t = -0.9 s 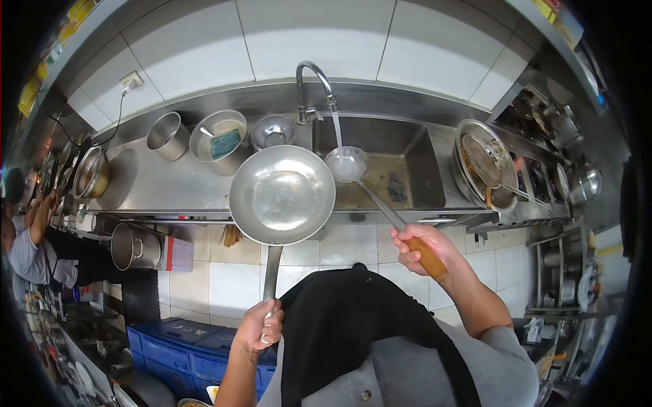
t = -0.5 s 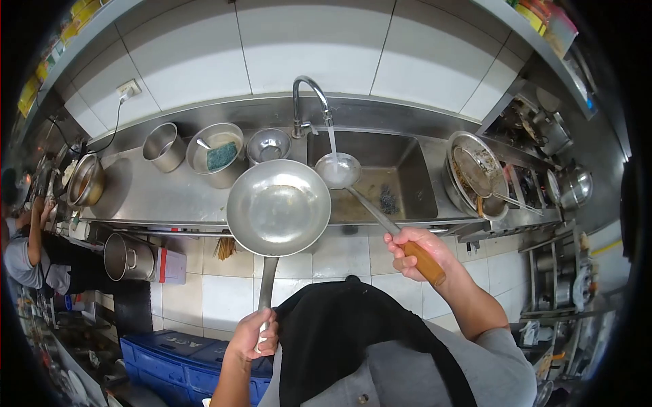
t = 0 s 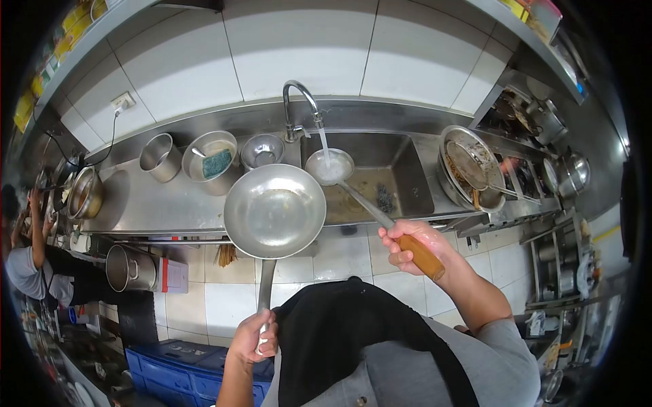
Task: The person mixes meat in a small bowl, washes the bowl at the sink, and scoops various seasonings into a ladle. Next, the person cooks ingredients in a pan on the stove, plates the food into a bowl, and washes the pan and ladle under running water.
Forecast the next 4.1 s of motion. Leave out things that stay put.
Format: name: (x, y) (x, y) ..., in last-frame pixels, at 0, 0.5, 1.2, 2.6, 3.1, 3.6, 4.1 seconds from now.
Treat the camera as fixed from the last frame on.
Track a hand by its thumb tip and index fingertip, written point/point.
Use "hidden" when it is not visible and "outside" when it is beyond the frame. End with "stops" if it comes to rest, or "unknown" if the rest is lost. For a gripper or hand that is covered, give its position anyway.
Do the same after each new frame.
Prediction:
metal ladle with wooden handle: (361, 200) (361, 198) (330, 199) (376, 197) (386, 202) (374, 204) (367, 201)
right hand: (391, 232)/(388, 234) (394, 233)/(390, 235) (388, 271)/(384, 263) (385, 235)/(387, 242) (385, 233)/(388, 241) (389, 236)/(389, 241) (390, 230)/(388, 235)

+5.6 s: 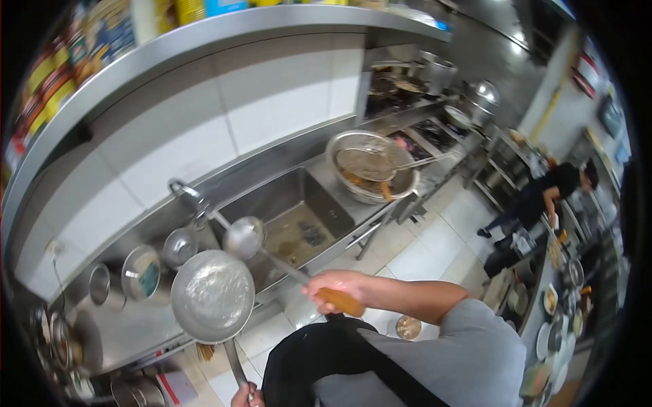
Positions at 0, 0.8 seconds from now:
left hand: (252, 393)/(256, 387) (240, 381)/(250, 384)

